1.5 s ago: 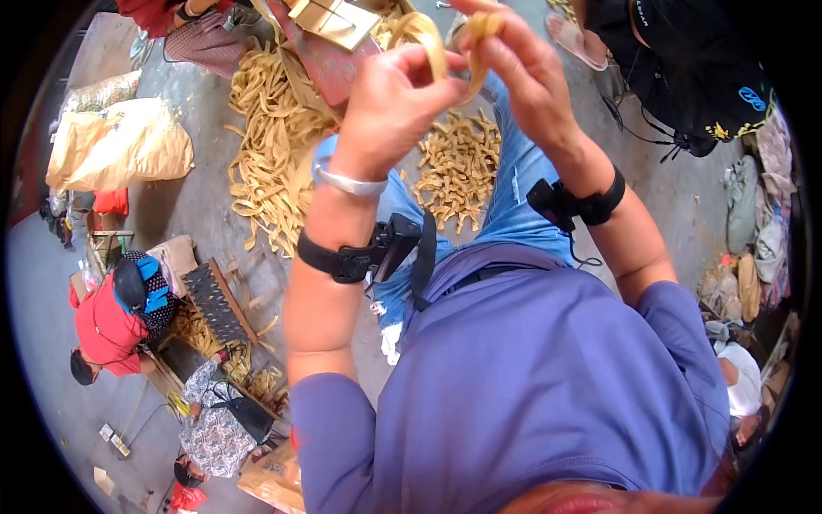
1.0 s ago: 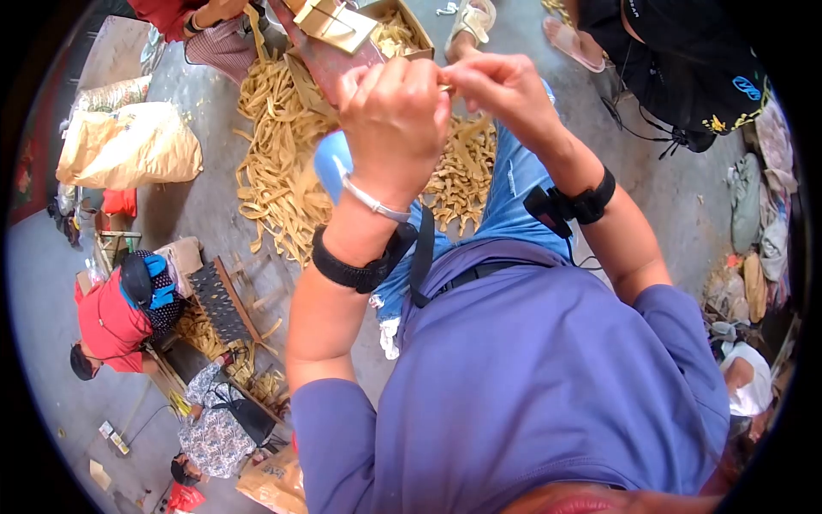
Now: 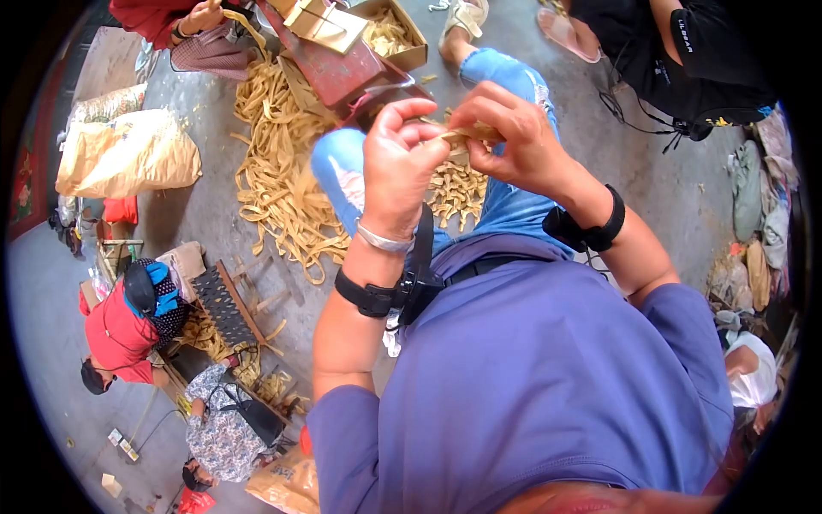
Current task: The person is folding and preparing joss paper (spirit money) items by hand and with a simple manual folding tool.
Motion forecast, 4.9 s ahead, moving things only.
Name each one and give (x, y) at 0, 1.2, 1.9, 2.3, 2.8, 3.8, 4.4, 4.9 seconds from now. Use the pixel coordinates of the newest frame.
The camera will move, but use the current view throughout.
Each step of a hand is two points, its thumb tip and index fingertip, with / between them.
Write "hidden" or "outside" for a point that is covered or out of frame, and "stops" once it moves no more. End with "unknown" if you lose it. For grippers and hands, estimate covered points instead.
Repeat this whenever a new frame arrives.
long tan strip: (460, 134) (436, 147) (378, 82) (323, 20) outside (459, 108) (470, 136) (452, 154)
left hand: (449, 142)/(435, 108) (391, 165)/(390, 169) (355, 75)/(361, 80) (296, 31)/(307, 29) (338, 37)/(360, 42) (444, 104)/(451, 88) (450, 129)/(443, 131) (462, 167)/(447, 162)
right hand: (476, 141)/(465, 126) (467, 137)/(462, 131) (404, 81)/(401, 78) (335, 7)/(336, 3) outside (454, 92)/(451, 95) (480, 146)/(470, 148) (461, 152)/(455, 149)

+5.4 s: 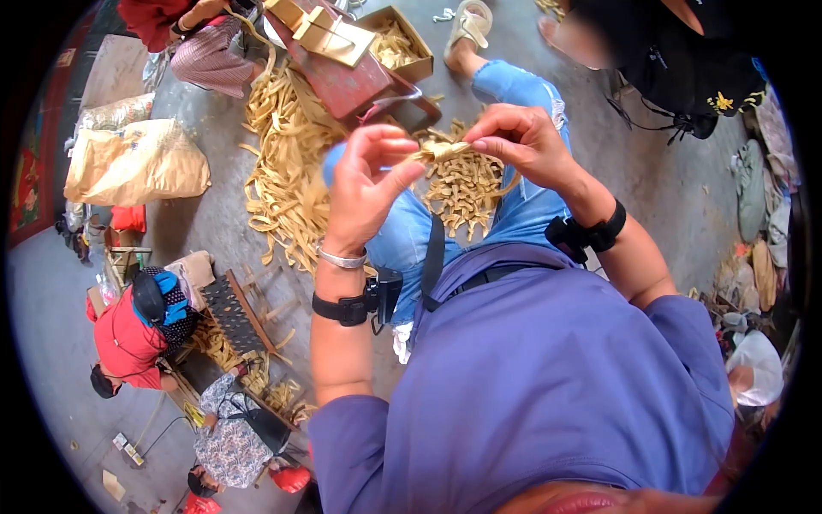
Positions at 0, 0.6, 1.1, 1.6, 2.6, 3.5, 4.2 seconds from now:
long tan strip: (450, 150) (436, 154) (429, 123) (346, 39) (428, 77) (483, 128) (481, 140)
left hand: (421, 157)/(406, 140) (428, 165)/(420, 153) (425, 143)/(422, 112) (330, 52)/(333, 48) (409, 72)/(428, 73) (479, 144)/(474, 142) (490, 162)/(479, 149)
right hand: (475, 145)/(469, 143) (450, 157)/(446, 146) (430, 124)/(424, 107) (361, 26)/(362, 22) (442, 83)/(432, 84) (478, 136)/(480, 130) (491, 150)/(472, 139)

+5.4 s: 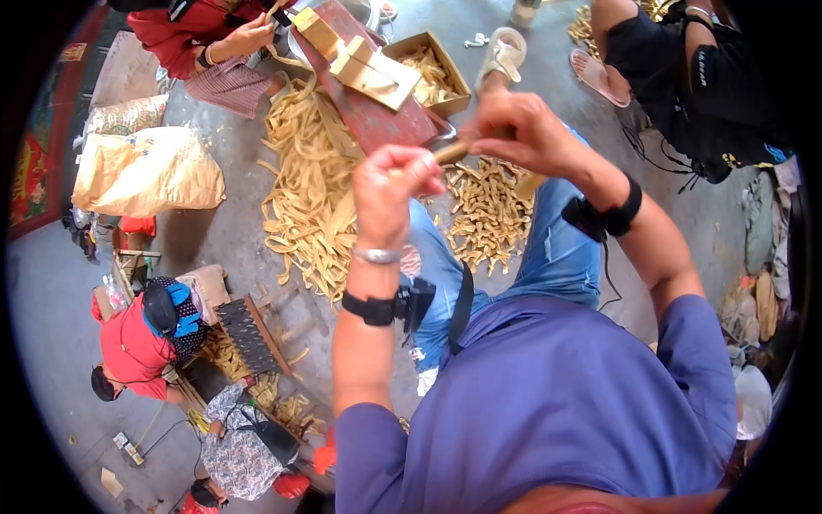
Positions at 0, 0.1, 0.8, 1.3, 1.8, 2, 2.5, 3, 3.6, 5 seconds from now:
long tan strip: (451, 152) (416, 112) (388, 44) (503, 162) (540, 195) (535, 207) (536, 215) (532, 209) (548, 252) (511, 226)
left hand: (426, 157)/(425, 155) (393, 118)/(395, 118) (372, 91)/(381, 94) (490, 150)/(503, 148) (534, 205)/(528, 197) (528, 207)/(526, 203) (517, 217)/(516, 207) (524, 229)/(526, 235) (535, 250)/(531, 234) (467, 238)/(477, 224)
right hand: (477, 143)/(474, 134) (439, 102)/(435, 94) (392, 41)/(391, 44) (517, 176)/(502, 170) (547, 176)/(542, 170) (532, 196)/(532, 186) (549, 213)/(542, 187) (535, 194)/(527, 179) (551, 262)/(552, 211) (551, 232)/(547, 226)

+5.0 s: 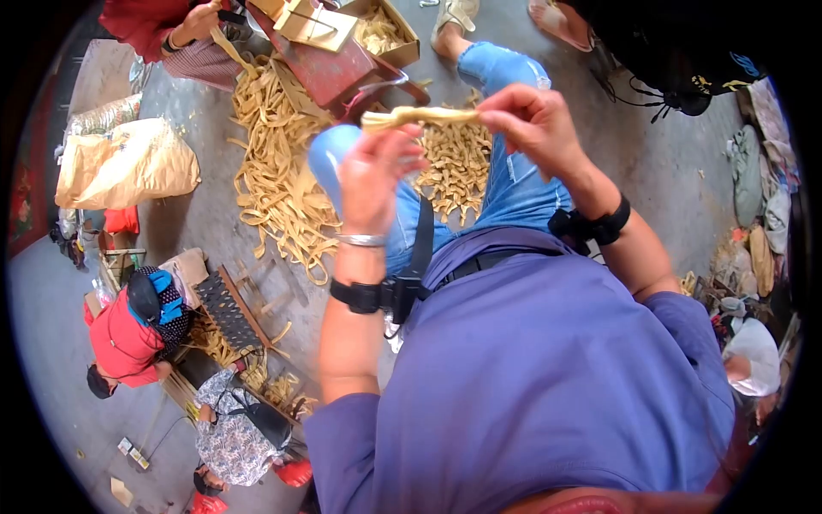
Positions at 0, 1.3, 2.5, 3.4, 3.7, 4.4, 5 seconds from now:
long tan strip: (437, 116) (441, 141) (475, 150) (466, 127) (459, 134) (456, 143) (427, 133)
left hand: (391, 131)/(404, 121) (433, 116)/(446, 111) (473, 152)/(458, 120) (466, 148)/(458, 130) (459, 146)/(450, 136) (439, 153)/(433, 150) (434, 159)/(419, 121)
right hand: (482, 116)/(479, 114) (470, 163)/(467, 153) (495, 153)/(479, 137) (480, 136)/(469, 89) (474, 144)/(458, 95) (484, 140)/(474, 127) (452, 124)/(446, 112)

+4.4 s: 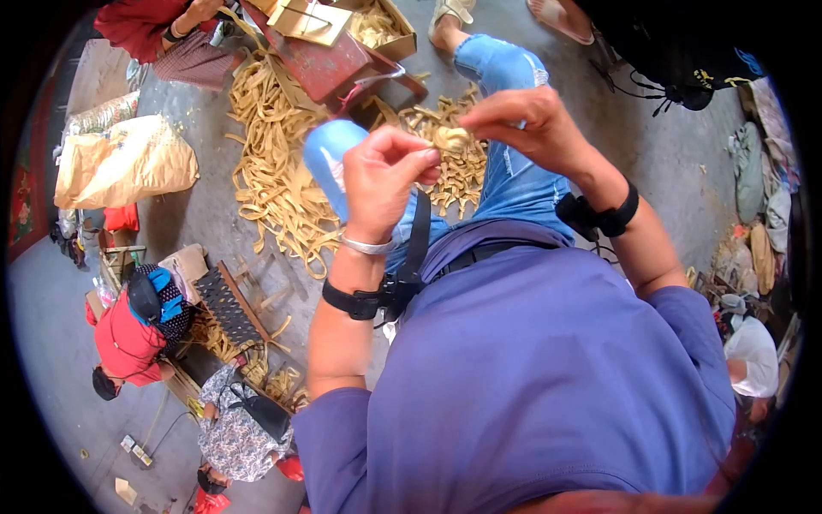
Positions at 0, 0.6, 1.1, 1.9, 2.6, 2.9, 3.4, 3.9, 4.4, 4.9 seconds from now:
long tan strip: (450, 137) (420, 128) (399, 130) (309, 13) outside (406, 37) hidden hidden hidden hidden
short knotted tan piece: hidden hidden hidden hidden (328, 43) (388, 58) hidden hidden hidden hidden
long tan strip: hidden hidden hidden hidden hidden hidden hidden hidden (225, 184) (216, 322)
left hand: (432, 148)/(427, 145) (427, 154)/(412, 116) (405, 140)/(395, 121) (296, 24)/(306, 30) (295, 40)/(338, 29) (335, 61)/(362, 53) (310, 201)/(310, 198) (321, 157)/(322, 163) (253, 214)/(247, 215) (193, 342)/(192, 316)
right hand: (479, 135)/(469, 122) (446, 118)/(439, 106) (424, 126)/(425, 115) outside outside (443, 28)/(417, 30) (422, 69)/(414, 71) (401, 104)/(399, 106) (203, 167)/(208, 172) (229, 320)/(227, 311)

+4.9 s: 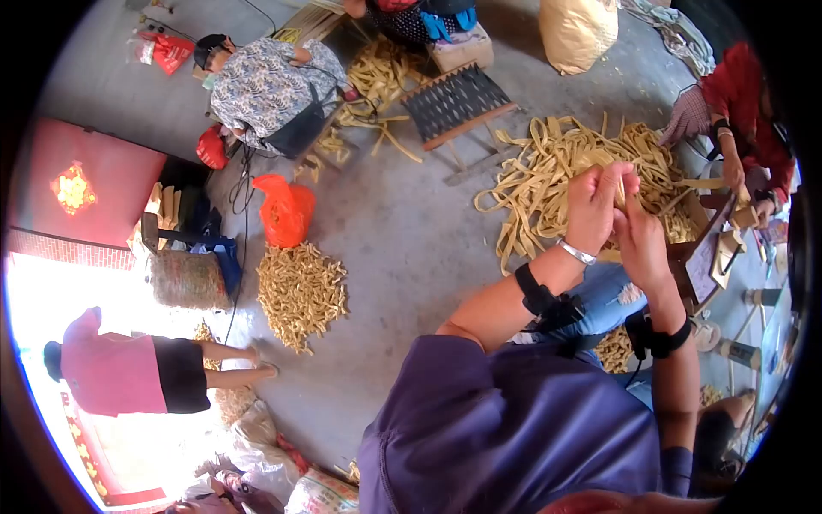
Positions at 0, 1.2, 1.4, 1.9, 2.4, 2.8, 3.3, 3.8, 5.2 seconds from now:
long tan strip: (620, 193) (667, 247) (687, 260) (704, 300) (698, 290) (713, 290) (723, 311) (727, 319) (728, 325)
left hand: (619, 163)/(624, 160) (655, 224)/(654, 196) (687, 244)/(691, 222) (711, 291)/(714, 261) (706, 268)/(706, 263) (719, 277)/(727, 252) (713, 304)/(722, 290) (734, 305)/(727, 301) (737, 287)/(732, 292)
right hand: (619, 209)/(617, 202) (671, 272)/(680, 267) (686, 282)/(696, 274) (704, 296)/(710, 298) (699, 304)/(710, 291) (711, 312)/(712, 310) (727, 327)/(733, 319) (717, 319)/(734, 305) (723, 338)/(727, 333)

